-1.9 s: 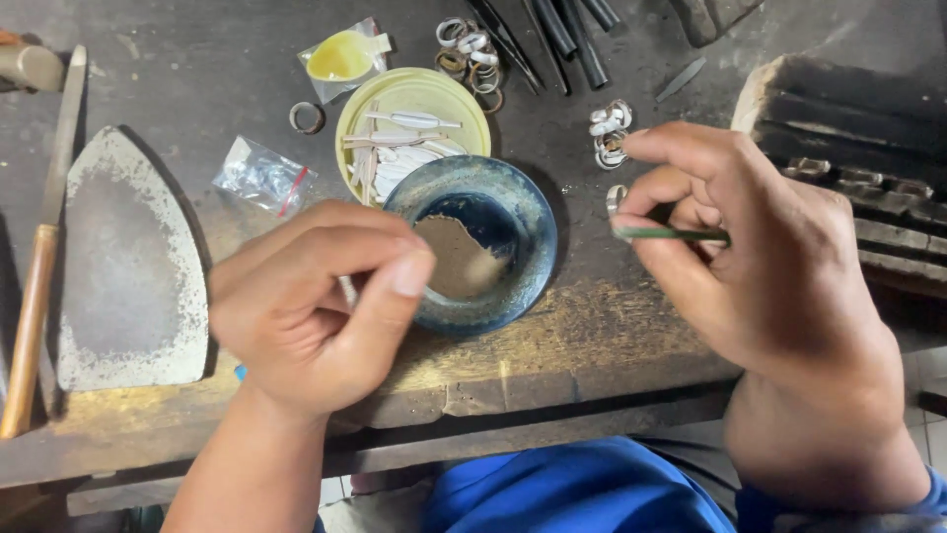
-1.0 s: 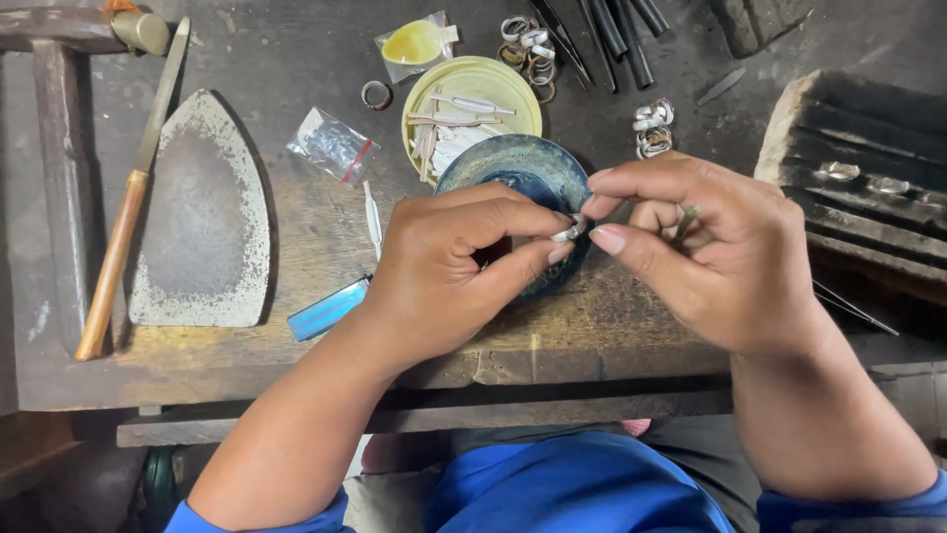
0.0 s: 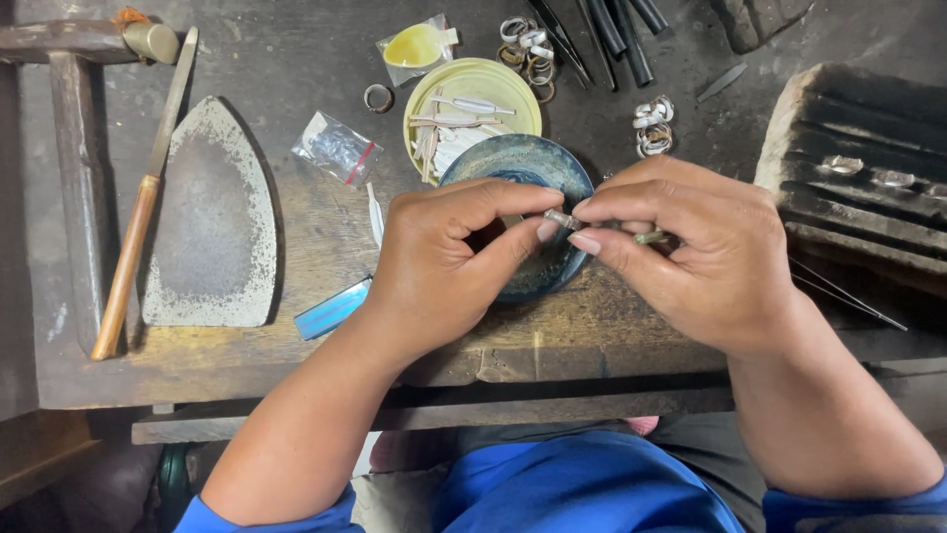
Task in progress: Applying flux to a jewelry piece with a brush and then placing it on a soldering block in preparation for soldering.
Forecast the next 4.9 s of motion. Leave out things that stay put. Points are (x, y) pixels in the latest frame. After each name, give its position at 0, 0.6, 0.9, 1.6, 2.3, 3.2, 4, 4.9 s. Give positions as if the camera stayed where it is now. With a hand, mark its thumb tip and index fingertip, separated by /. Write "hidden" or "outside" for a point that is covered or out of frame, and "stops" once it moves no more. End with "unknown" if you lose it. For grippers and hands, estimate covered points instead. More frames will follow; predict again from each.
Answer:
silver ring: (562, 219) (536, 217) (533, 218) (522, 212) (559, 222) (565, 218) (567, 220) (493, 158)
thin green paintbrush: (654, 237) (644, 238) (642, 240) (644, 236) (636, 244) (643, 239) (644, 239) (755, 189)
left hand: (551, 223)/(557, 198) (529, 211)/(542, 207) (526, 212)/(538, 216) (522, 210)/(527, 226) (546, 222)/(551, 206) (550, 223)/(551, 217) (550, 225)/(551, 219) (483, 166)/(483, 161)
right hand: (571, 228)/(581, 211) (566, 230)/(578, 209) (566, 230)/(574, 210) (566, 226)/(574, 210) (565, 233)/(572, 213) (574, 221)/(583, 209) (575, 219)/(581, 208) (747, 177)/(665, 158)

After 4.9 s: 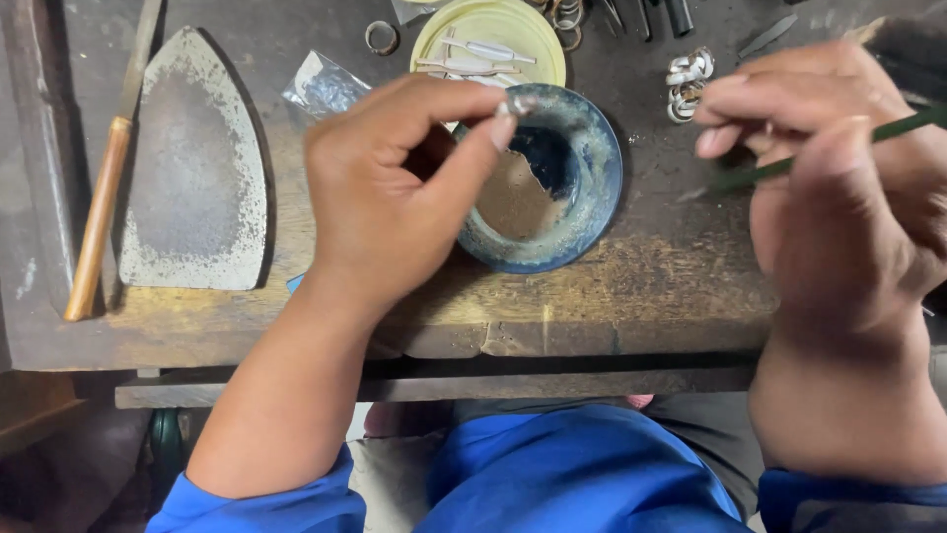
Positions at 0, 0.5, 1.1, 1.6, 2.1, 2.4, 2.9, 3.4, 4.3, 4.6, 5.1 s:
silver ring: (513, 108) (463, 91) (486, 132) (485, 141) (484, 130) (484, 129) (461, 104) (471, 112) (499, 144) stops
thin green paintbrush: (829, 152) (732, 143) (865, 243) (765, 86) (659, 117) (728, 121) (683, 80) (675, 81) (740, 112) (730, 111) (722, 125)
left hand: (505, 115)/(507, 108) (457, 83)/(458, 76) (470, 123)/(488, 105) (472, 131)/(490, 112) (470, 125)/(490, 104) (468, 124)/(489, 100) (449, 93)/(462, 74) (459, 101)/(474, 81) (488, 136)/(508, 121) stops
right hand: (831, 136)/(715, 115) (664, 152)/(669, 153) (756, 246)/(748, 244) (705, 81)/(702, 83) (608, 125)/(619, 141) (767, 139)/(749, 98) (632, 84)/(645, 79) (616, 86)/(633, 84) (692, 110)/(683, 125) (677, 103)/(683, 117) (680, 128)/(712, 102)

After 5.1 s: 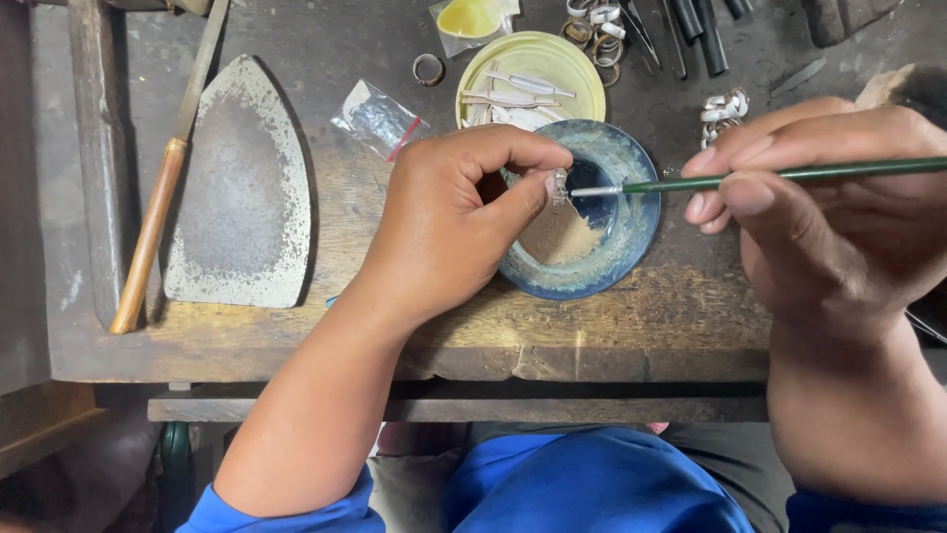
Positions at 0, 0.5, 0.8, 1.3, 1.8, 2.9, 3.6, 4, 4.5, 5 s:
thin green paintbrush: (784, 176) (781, 147) (736, 130) (740, 131) (785, 172) (774, 183) (782, 199) (788, 198) (766, 162) (741, 148)
right hand: (743, 178)/(774, 154) (743, 142)/(744, 148) (665, 135)/(682, 138) (676, 129)/(691, 135) (755, 171)/(767, 154) (738, 180)/(734, 201) (735, 190)/(745, 183) (744, 195)/(751, 190) (705, 159)/(709, 189) (678, 151)/(694, 171)

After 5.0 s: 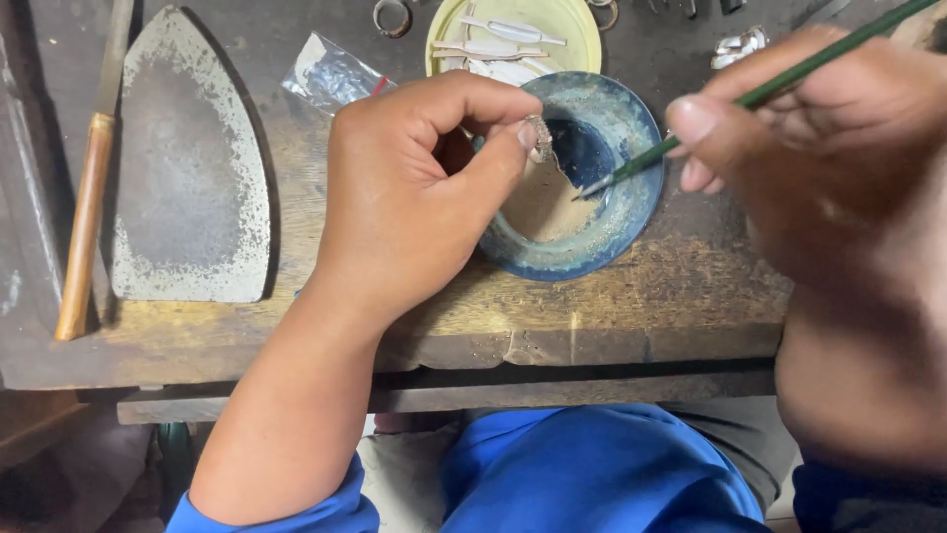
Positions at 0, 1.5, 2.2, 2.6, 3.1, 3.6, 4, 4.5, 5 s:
silver ring: (539, 138) (532, 136) (530, 137) (521, 126) (524, 129) (536, 137) (537, 138) (523, 136) (520, 135)
thin green paintbrush: (762, 93) (818, 143) (828, 124) (770, 79) (777, 76) (822, 147) (814, 147) (817, 109) (801, 107)
left hand: (524, 125)/(542, 119) (515, 136)/(534, 123) (506, 137)/(523, 125) (503, 123)/(511, 113) (505, 126)/(518, 116) (515, 133)/(532, 137) (512, 132)/(532, 131) (509, 132)/(528, 121) (513, 125)/(520, 123)
right hand: (686, 99)/(704, 123) (769, 135)/(781, 129) (786, 100)/(777, 120) (679, 81)/(699, 89) (689, 78)/(706, 89) (780, 142)/(799, 129) (772, 138)/(788, 128) (725, 116)/(733, 132) (681, 129)/(694, 149)

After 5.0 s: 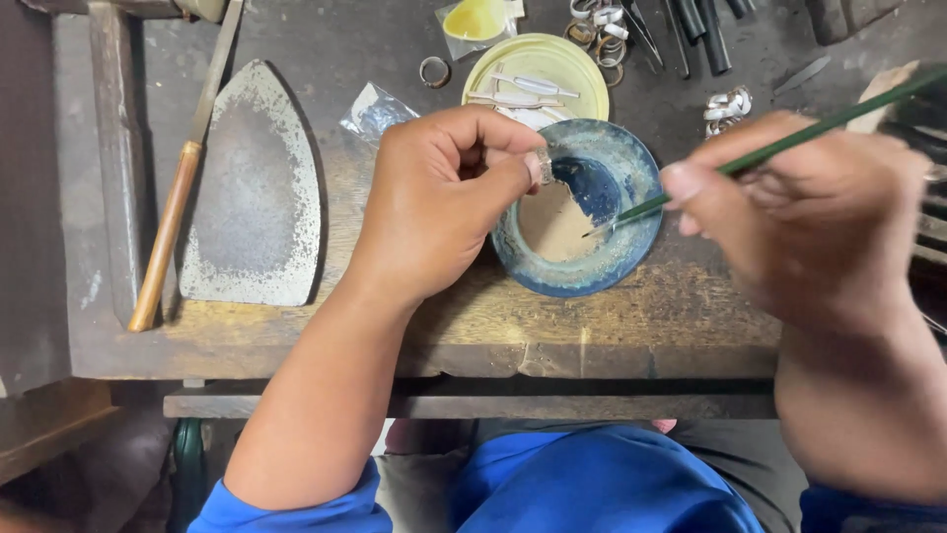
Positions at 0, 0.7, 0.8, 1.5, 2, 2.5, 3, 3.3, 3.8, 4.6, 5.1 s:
silver ring: (542, 167) (546, 162) (545, 162) (551, 165) (551, 165) (544, 162) (545, 161) (542, 159) (549, 156) stops
thin green paintbrush: (769, 151) (737, 127) (737, 129) (780, 174) (780, 179) (764, 122) (748, 128) (773, 121) (769, 171) (769, 179) (804, 163)
right hand: (674, 167)/(686, 184) (681, 128)/(683, 135) (678, 129)/(685, 135) (758, 173)/(770, 151) (745, 174)/(764, 157) (708, 118)/(725, 119) (678, 127)/(687, 139) (720, 124)/(714, 129) (764, 172)/(759, 155) (721, 169)/(746, 161) (757, 151)/(734, 173)

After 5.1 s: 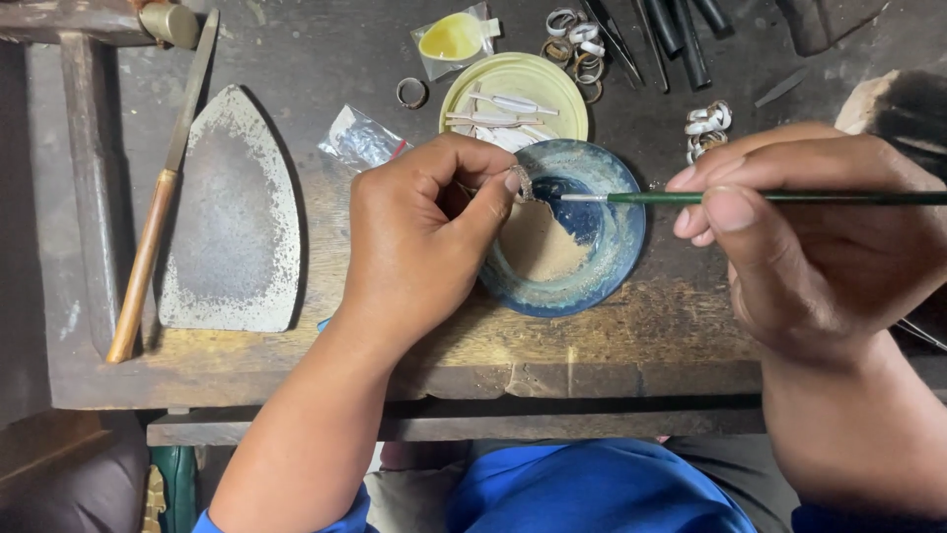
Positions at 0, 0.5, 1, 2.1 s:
silver ring: (522, 182) (520, 184) (519, 184) (492, 170)
thin green paintbrush: (769, 197) (767, 197) (767, 200) (748, 150)
left hand: (508, 178)/(514, 184) (506, 178)/(510, 188) (507, 176)/(511, 187) (478, 162)/(481, 170)
right hand: (720, 186)/(704, 204) (724, 190)/(728, 194) (720, 189)/(728, 196) (655, 167)/(672, 189)

